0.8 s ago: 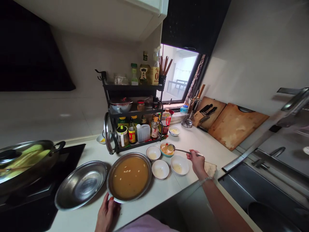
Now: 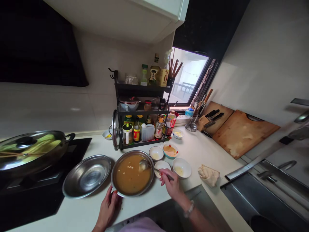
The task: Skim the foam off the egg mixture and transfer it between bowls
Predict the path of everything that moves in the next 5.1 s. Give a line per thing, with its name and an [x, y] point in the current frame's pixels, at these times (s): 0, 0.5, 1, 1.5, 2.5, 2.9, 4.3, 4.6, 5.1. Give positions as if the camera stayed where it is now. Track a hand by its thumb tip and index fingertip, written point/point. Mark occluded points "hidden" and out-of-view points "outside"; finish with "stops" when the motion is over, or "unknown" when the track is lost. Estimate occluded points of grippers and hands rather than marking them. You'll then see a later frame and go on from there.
long-handled metal spoon: [154, 169] [178, 154] [181, 155] [179, 154] [177, 153] [179, 156] [159, 158] [177, 152] [180, 155]
right hand: [163, 173]/[159, 171] [183, 157]/[181, 156] [190, 155]/[189, 156] [190, 155]/[188, 156] [182, 157]/[181, 155] [188, 155]/[187, 156] [171, 169]/[167, 166] [182, 156]/[181, 155] [189, 155]/[188, 156]

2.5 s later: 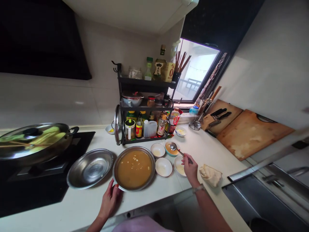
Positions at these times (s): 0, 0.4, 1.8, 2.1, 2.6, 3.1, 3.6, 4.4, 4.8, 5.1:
long-handled metal spoon: [179, 151] [181, 154] [161, 156] [180, 151] [182, 154] [179, 154] [158, 164] [181, 154] [183, 154] [179, 153]
right hand: [185, 156]/[183, 154] [191, 154]/[189, 155] [173, 168]/[168, 164] [184, 155]/[183, 153] [192, 155]/[191, 155] [191, 155]/[189, 155] [167, 171]/[163, 168] [190, 155]/[189, 156] [194, 155]/[193, 156] [190, 155]/[189, 155]

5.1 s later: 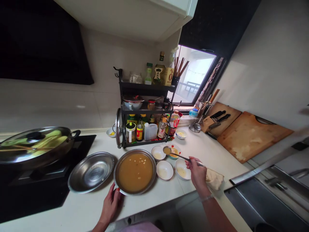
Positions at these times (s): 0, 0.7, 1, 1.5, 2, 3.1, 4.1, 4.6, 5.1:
long-handled metal spoon: [179, 156] [168, 156] [180, 155] [183, 156] [176, 158] [179, 157] [168, 160] [172, 154] [179, 156]
right hand: [191, 157]/[190, 157] [178, 165]/[175, 161] [184, 158]/[184, 157] [193, 157]/[192, 158] [188, 159]/[187, 159] [186, 158]/[186, 158] [181, 162]/[179, 162] [181, 162]/[178, 159] [188, 156]/[187, 157]

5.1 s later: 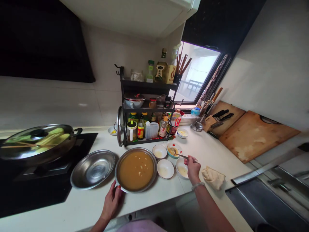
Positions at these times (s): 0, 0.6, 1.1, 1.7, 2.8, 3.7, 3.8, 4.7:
long-handled metal spoon: [181, 155] [185, 156] [172, 157] [174, 153] [186, 156] [159, 165] [162, 159] [183, 156]
right hand: [189, 155]/[188, 156] [195, 156]/[195, 158] [184, 158]/[182, 159] [183, 160]/[180, 157] [196, 157]/[196, 159] [167, 172]/[162, 169] [172, 168]/[168, 165] [192, 156]/[192, 157]

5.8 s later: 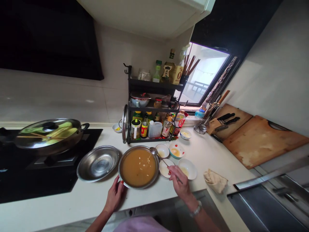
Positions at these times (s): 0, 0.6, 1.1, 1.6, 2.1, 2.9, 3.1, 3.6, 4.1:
long-handled metal spoon: [163, 161] [183, 156] [187, 156] [174, 157] [172, 156] [185, 156] [186, 155] [163, 165] [186, 153]
left hand: [123, 181]/[121, 174] [123, 181]/[121, 174] [123, 181]/[121, 175] [124, 181]/[122, 174] [123, 181]/[121, 174] [123, 181]/[121, 174] [123, 181]/[121, 175] [122, 181]/[121, 174] [136, 158]/[135, 154]
right hand: [172, 173]/[167, 169] [190, 157]/[189, 157] [197, 156]/[196, 158] [186, 159]/[184, 159] [181, 164]/[177, 160] [194, 156]/[194, 158] [195, 156]/[195, 157] [174, 167]/[170, 166] [193, 162]/[189, 158]

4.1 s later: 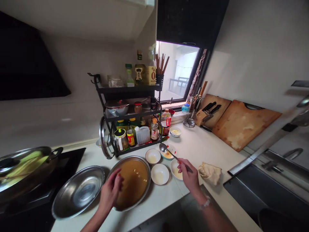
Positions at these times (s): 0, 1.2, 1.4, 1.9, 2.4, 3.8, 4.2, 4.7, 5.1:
long-handled metal spoon: [173, 155] [185, 150] [185, 152] [183, 150] [183, 148] [147, 173] [150, 170] [174, 153] [172, 154]
left hand: [120, 175]/[121, 169] [164, 145]/[162, 147] [164, 146]/[162, 147] [162, 146]/[159, 145] [158, 140]/[158, 144] [99, 213]/[105, 212] [108, 199]/[110, 211] [110, 198]/[108, 209] [110, 197]/[109, 208]
right hand: [181, 163]/[177, 159] [191, 156]/[186, 154] [192, 155]/[188, 155] [192, 147]/[190, 149] [193, 146]/[190, 148] [155, 172]/[153, 171] [161, 165]/[160, 167] [183, 152]/[183, 153] [177, 163]/[174, 160]

